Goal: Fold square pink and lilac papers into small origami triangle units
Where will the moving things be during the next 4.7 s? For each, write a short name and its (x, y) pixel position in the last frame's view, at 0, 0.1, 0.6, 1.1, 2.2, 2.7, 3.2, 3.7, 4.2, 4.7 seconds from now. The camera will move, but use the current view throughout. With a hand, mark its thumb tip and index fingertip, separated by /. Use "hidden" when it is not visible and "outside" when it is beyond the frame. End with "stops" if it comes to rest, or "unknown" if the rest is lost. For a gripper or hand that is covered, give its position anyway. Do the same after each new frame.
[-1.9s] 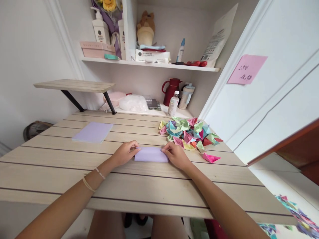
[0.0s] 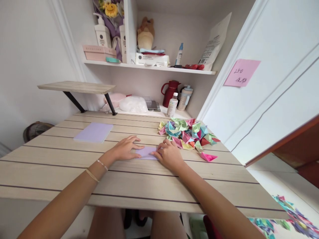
lilac origami paper sheet: (147, 153) (146, 152) (147, 153) (149, 154) (150, 154) (145, 151) (149, 148) (154, 145) (151, 147) (152, 156)
left hand: (140, 157)/(144, 149) (140, 158)/(145, 149) (139, 159)/(144, 148) (138, 160)/(143, 148) (142, 158)/(142, 146) (137, 156)/(134, 143) (134, 144)/(134, 140) (145, 149)/(146, 147) (145, 149)/(145, 152) (144, 147)/(148, 147)
right hand: (152, 155)/(156, 154) (150, 157)/(155, 155) (152, 161)/(157, 156) (160, 165)/(158, 153) (163, 168)/(158, 153) (152, 185)/(145, 156) unknown

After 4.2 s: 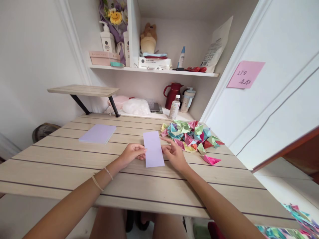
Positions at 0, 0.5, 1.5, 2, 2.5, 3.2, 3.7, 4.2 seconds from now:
lilac origami paper sheet: (154, 149) (154, 158) (154, 157) (154, 157) (154, 157) (154, 157) (154, 154) (153, 152)
left hand: (147, 150)/(147, 153) (146, 148)/(150, 148) (148, 151)/(148, 149) (148, 151)/(148, 150) (148, 152)/(149, 150) (148, 151)/(148, 149) (148, 149)/(147, 148) (147, 149)/(146, 147)
right hand: (163, 149)/(160, 143) (161, 151)/(164, 154) (161, 150)/(160, 150) (161, 151)/(160, 150) (161, 150)/(161, 150) (162, 150)/(161, 150) (162, 148)/(160, 150) (161, 148)/(159, 152)

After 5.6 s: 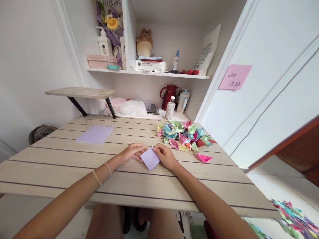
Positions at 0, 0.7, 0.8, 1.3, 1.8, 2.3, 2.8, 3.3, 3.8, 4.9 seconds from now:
lilac origami paper sheet: (150, 159) (149, 161) (149, 160) (148, 156) (148, 147) (156, 147) (156, 152) (156, 153) (147, 138) (155, 142)
left hand: (146, 150)/(148, 153) (151, 150)/(148, 154) (152, 150)/(148, 154) (149, 146)/(147, 149) (144, 142)/(144, 142) (148, 142)/(149, 145) (151, 148)/(153, 145) (152, 151)/(149, 151) (145, 141)/(145, 137) (155, 151)/(154, 146)
right hand: (154, 149)/(154, 153) (153, 150)/(153, 154) (153, 150)/(153, 154) (155, 148)/(153, 145) (152, 158)/(148, 152) (160, 146)/(158, 147) (161, 146)/(160, 147) (159, 148)/(159, 138) (154, 155)/(153, 146) (161, 144)/(162, 142)

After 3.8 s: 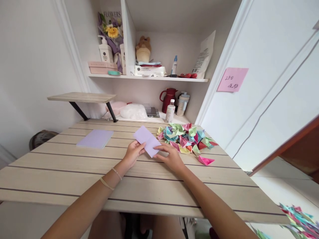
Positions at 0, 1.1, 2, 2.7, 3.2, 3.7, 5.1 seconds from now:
lilac origami paper sheet: (148, 141) (155, 145) (157, 143) (153, 144) (150, 144) (144, 141) (145, 143)
left hand: (146, 144)/(146, 140) (156, 154)/(155, 149) (157, 152)/(157, 150) (157, 153)/(156, 150) (156, 150)/(155, 148) (151, 147)/(149, 147) (150, 147)/(150, 150)
right hand: (155, 158)/(154, 148) (161, 147)/(162, 144) (163, 146)/(163, 146) (160, 147)/(163, 147) (160, 149)/(164, 140) (175, 140)/(177, 137) (173, 142)/(172, 142)

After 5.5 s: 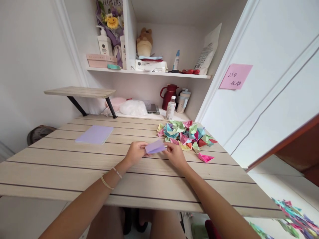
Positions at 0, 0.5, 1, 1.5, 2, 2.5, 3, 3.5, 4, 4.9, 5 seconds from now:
lilac origami paper sheet: (156, 147) (156, 139) (159, 142) (157, 142) (159, 141) (160, 142) (158, 143) (155, 141) (155, 141) (159, 149) (159, 149)
left hand: (152, 149)/(153, 148) (149, 143)/(149, 149) (150, 146)/(153, 140) (152, 147)/(153, 139) (155, 150)/(156, 146) (158, 154)/(152, 139) (158, 151)/(157, 153) (157, 150)/(156, 150) (157, 149)/(156, 149) (155, 153)/(155, 153) (155, 153)/(155, 153)

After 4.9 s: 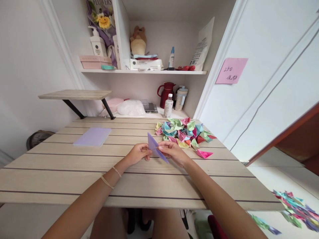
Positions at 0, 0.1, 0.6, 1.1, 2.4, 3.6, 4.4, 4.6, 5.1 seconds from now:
lilac origami paper sheet: (157, 148) (157, 147) (157, 148) (158, 152) (158, 157) (155, 164) (157, 155) (155, 159) (151, 156)
left hand: (153, 152)/(153, 152) (153, 152)/(152, 152) (152, 151)/(151, 155) (151, 145)/(153, 152) (153, 149)/(154, 152) (155, 155)/(153, 158) (152, 152)/(151, 154) (153, 153)/(152, 155) (150, 147)/(150, 149)
right hand: (160, 149)/(157, 147) (160, 149)/(158, 146) (162, 150)/(160, 144) (161, 151)/(159, 152) (161, 155)/(154, 150) (156, 152)/(155, 154) (160, 145)/(159, 149) (157, 149)/(157, 152) (157, 148)/(159, 154)

